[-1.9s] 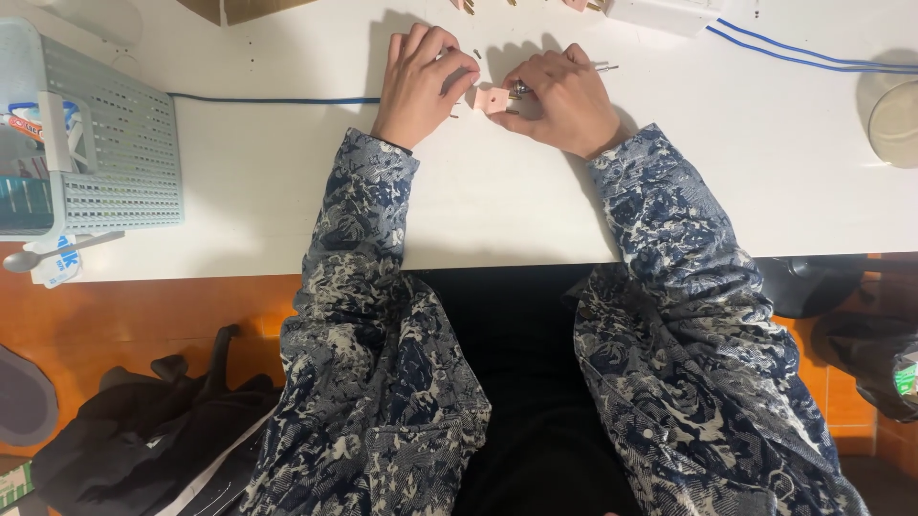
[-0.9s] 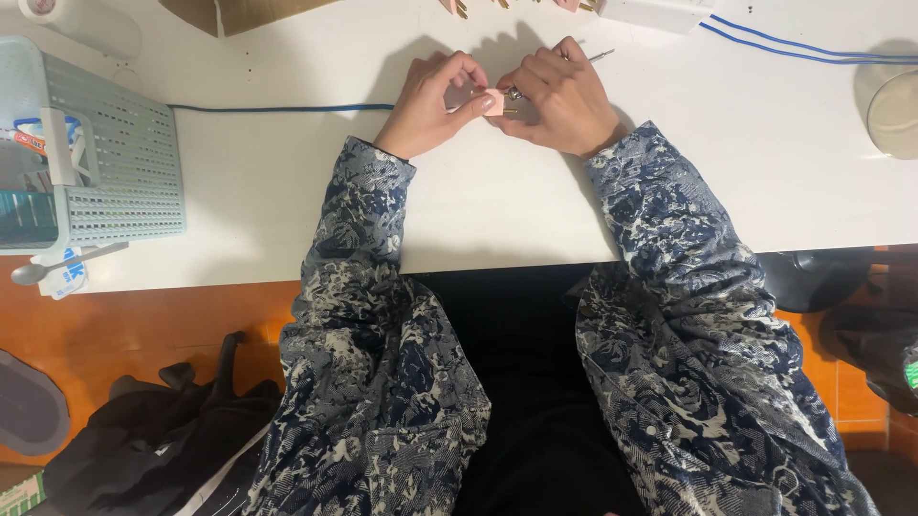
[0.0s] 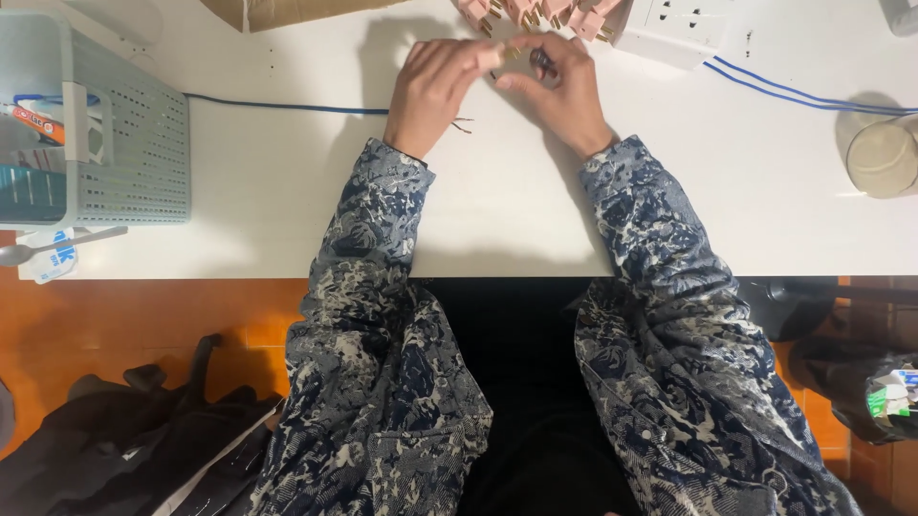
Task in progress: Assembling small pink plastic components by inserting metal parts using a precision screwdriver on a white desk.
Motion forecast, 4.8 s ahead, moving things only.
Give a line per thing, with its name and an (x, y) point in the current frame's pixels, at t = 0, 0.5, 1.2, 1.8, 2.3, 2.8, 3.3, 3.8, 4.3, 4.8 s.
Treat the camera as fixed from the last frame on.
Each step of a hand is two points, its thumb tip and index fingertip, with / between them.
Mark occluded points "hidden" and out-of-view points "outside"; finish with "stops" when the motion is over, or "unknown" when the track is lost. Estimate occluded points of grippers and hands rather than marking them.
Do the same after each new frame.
pink two-pin plug: (491, 57) (474, 28) (518, 72) (513, 71) (514, 70) (468, 19) (477, 25) (482, 29) (480, 32) (489, 40)
clear-handled precision screwdriver: (544, 62) (537, 67) (553, 84) (548, 87) (552, 82) (602, 49) (549, 60) (544, 67) (540, 60) (546, 68)
left hand: (480, 68)/(488, 46) (469, 49)/(468, 29) (525, 90)/(532, 76) (508, 75)/(525, 65) (506, 80)/(521, 66) (452, 33)/(466, 19) (461, 41)/(475, 22) (467, 41)/(476, 18) (478, 54)/(468, 52) (485, 58)/(480, 49)
right hand: (502, 81)/(509, 41) (488, 64)/(494, 71) (522, 83)/(524, 75) (521, 81)/(521, 74) (520, 77)/(527, 64) (595, 43)/(601, 38) (548, 69)/(552, 50) (541, 71)/(544, 54) (542, 69)/(542, 52) (539, 75)/(553, 64)

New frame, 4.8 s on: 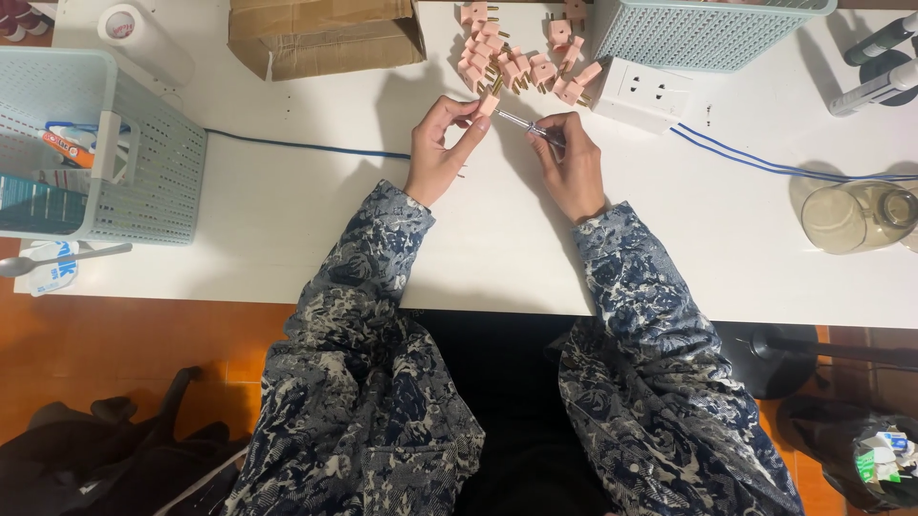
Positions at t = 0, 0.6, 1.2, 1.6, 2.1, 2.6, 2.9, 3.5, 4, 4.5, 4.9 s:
clear-handled precision screwdriver: (536, 130) (534, 131) (532, 129) (535, 133) (535, 134) (532, 130) (535, 135) (535, 134) (537, 137) (527, 138) (520, 159)
right hand: (530, 136)/(543, 127) (524, 139)/(538, 126) (534, 129)/(530, 127) (527, 137)/(534, 130) (527, 137)/(537, 126) (531, 133)/(530, 126) (518, 143)/(533, 122) (527, 138)/(537, 128) (522, 143)/(538, 125) (524, 137)/(521, 144) (521, 149)/(508, 165)

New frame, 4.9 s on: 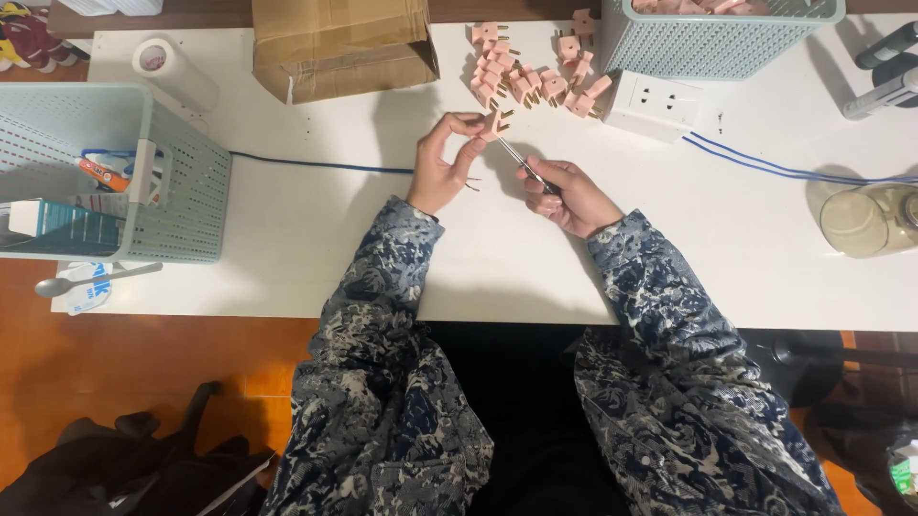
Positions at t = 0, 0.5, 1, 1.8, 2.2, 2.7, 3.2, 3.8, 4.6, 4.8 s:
pink two-pin plug: (492, 125) (484, 132) (449, 115) (340, 62) hidden hidden hidden hidden hidden hidden
clear-handled precision screwdriver: (531, 171) (546, 149) stops
left hand: (480, 136)/(478, 133) (473, 142)/(475, 129) (408, 113)/(389, 86) (388, 112)/(371, 91) (385, 139)/(375, 113) (382, 137)/(379, 108) (386, 109)/(376, 87) (473, 158)/(467, 156) (494, 152)/(483, 163) (495, 153)/(484, 163)
right hand: (532, 161)/(519, 176) (533, 152)/(537, 136) (449, 121)/(448, 104) (340, 69)/(344, 69) (326, 78)/(346, 71) (339, 77)/(367, 84) (426, 118)/(407, 106) (525, 146)/(524, 137) (506, 162)/(508, 161) (506, 162)/(511, 161)

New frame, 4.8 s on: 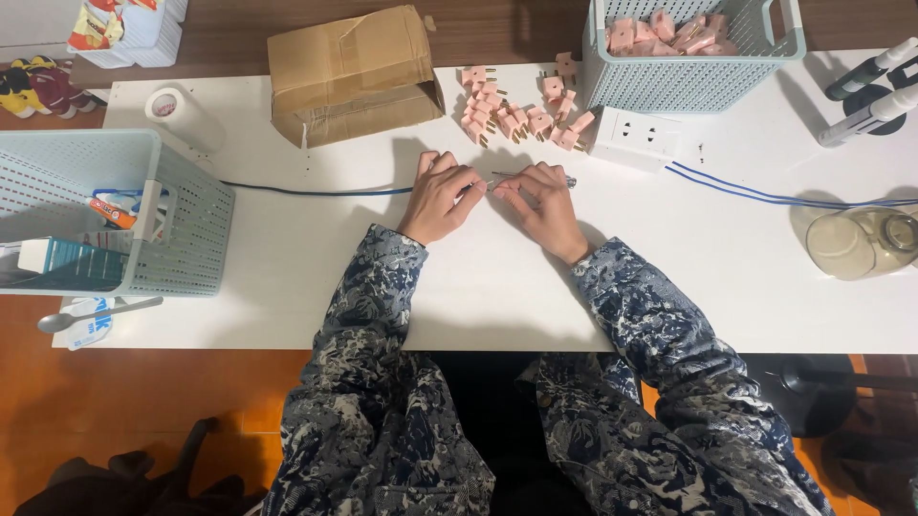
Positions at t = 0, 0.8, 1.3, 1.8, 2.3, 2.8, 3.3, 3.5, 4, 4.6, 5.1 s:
clear-handled precision screwdriver: (536, 178) (536, 178) (536, 178) (536, 178) (536, 178) (536, 178) (536, 178) (538, 177) (540, 177) (583, 145) (561, 159)
pink two-pin plug: hidden hidden hidden (506, 119) (506, 119) (485, 116) (471, 151) (488, 180) (480, 175) (503, 186) (502, 186)
left hand: (484, 183)/(474, 193) (486, 185)/(476, 196) (490, 191)/(480, 200) (491, 195)/(479, 205) (477, 190)/(470, 197) (437, 171)/(433, 175) (450, 157)/(450, 136) (494, 186)/(495, 167) (487, 193)/(484, 157) (510, 196)/(510, 171) (509, 199)/(508, 172)
right hand: (495, 192)/(499, 190) (497, 197)/(500, 194) (498, 190)/(501, 186) (497, 190)/(498, 191) (499, 186)/(502, 176) (469, 128)/(492, 125) (471, 162)/(478, 144) (494, 191)/(500, 174) (539, 184)/(550, 164) (564, 150)/(569, 139) (567, 162)/(576, 128)

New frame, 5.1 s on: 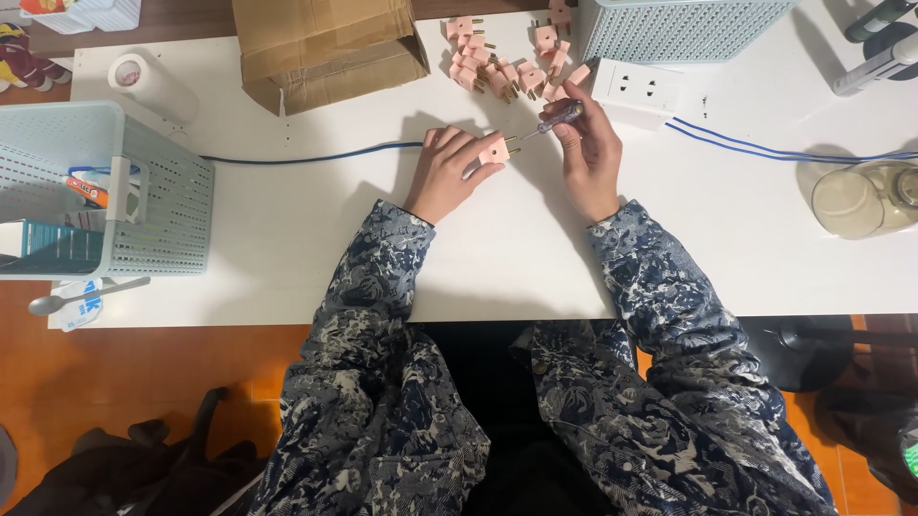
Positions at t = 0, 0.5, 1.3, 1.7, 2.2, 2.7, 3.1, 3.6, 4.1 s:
clear-handled precision screwdriver: (554, 119) (542, 129) (527, 129) (526, 134) (507, 137) (505, 145) stops
left hand: (501, 164)/(499, 136) (503, 164)/(500, 138) (499, 160)/(498, 136) (503, 172)/(498, 148) (501, 179)/(493, 166) stops
right hand: (560, 123)/(570, 85) (548, 134)/(549, 100) (543, 139)/(539, 108) (534, 142)/(530, 112) (500, 143)/(502, 119) (498, 151)/(502, 129) (506, 146)/(501, 133) (505, 149)/(497, 132) (505, 154)/(496, 130)

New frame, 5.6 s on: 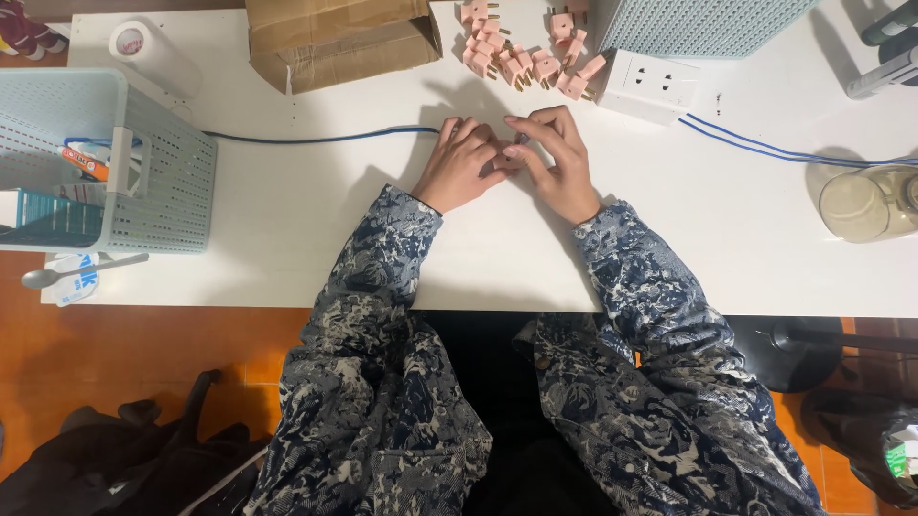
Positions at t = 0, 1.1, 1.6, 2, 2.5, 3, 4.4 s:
clear-handled precision screwdriver: (521, 140) (523, 134) (519, 139) (518, 142) (523, 136) (519, 143) (558, 159)
pink two-pin plug: (508, 158) (507, 158) (505, 160) (506, 158) (507, 158) (505, 160) (479, 119)
left hand: (509, 171)/(498, 154) (508, 171)/(496, 155) (508, 172)/(500, 152) (507, 170)/(499, 153) (507, 171)/(497, 154) (507, 173)/(498, 158) (465, 102)/(470, 91)
right hand: (515, 142)/(513, 114) (520, 141)/(515, 109) (513, 146)/(511, 115) (512, 146)/(509, 120) (518, 143)/(513, 114) (509, 147)/(508, 118) (520, 176)/(501, 162)

